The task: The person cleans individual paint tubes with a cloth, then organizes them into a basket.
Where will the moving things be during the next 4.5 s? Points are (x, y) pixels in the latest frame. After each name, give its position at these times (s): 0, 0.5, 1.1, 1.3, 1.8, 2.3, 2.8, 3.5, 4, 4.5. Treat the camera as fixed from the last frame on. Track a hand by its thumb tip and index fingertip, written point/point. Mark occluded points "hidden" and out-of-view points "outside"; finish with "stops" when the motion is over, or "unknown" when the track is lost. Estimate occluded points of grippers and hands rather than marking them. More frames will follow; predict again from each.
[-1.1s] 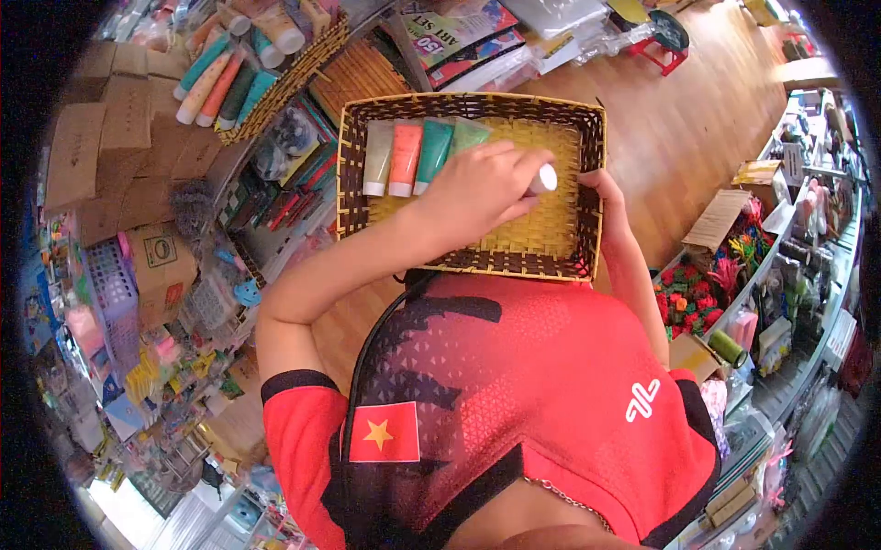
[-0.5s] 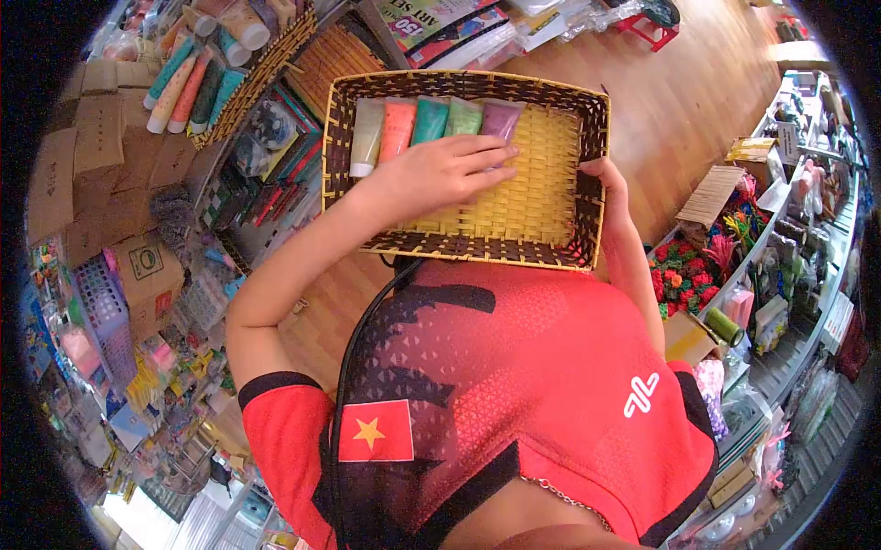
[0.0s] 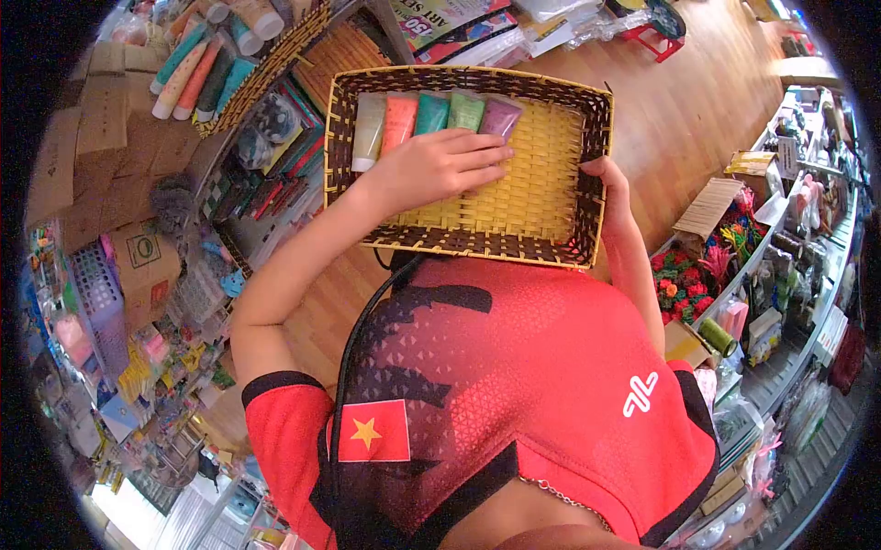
woven yellow and brown basket: (469, 166) (437, 162) (429, 159) (438, 161) (433, 172) (437, 174) (427, 189) (420, 210) stops
purple tube with white cap: (497, 126) (415, 174) stops
peach tube with white cap: (256, 15) (256, 15) (264, 9) (406, 73) (491, 144) (490, 134) (475, 142) (444, 164) (468, 174) (465, 153)
left hand: (471, 180)/(499, 167) (274, 46)/(269, 6) (258, 7)/outside (404, 36)/(388, 21) (526, 130)/(491, 91) (487, 188)/(503, 124) (302, 99)/(321, 91) (330, 162)/(376, 147) unknown
right hand: (584, 162)/(563, 143) (565, 144)/(540, 134) (558, 126)/(531, 109) (561, 120)/(527, 118) (549, 145)/(525, 104) (550, 149)/(521, 108) (546, 141)/(517, 139) (485, 132)/(445, 117) (506, 155)/(489, 138) (457, 168)/(487, 152)

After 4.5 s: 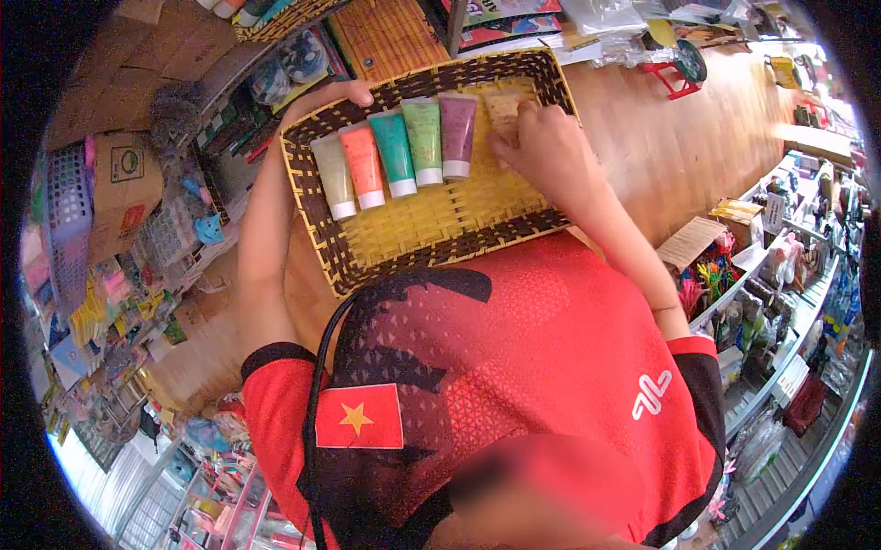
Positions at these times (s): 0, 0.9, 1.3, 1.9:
peach tube with white cap: (507, 125) (487, 116) (495, 111) (495, 111)
left hand: (363, 98)/(404, 101) (359, 94)/(394, 93) (348, 85)/(390, 86) (266, 192)/(310, 166)
right hand: (496, 138)/(527, 130) (489, 133)/(513, 121) (565, 127)/(553, 115) (587, 167)/(570, 145)

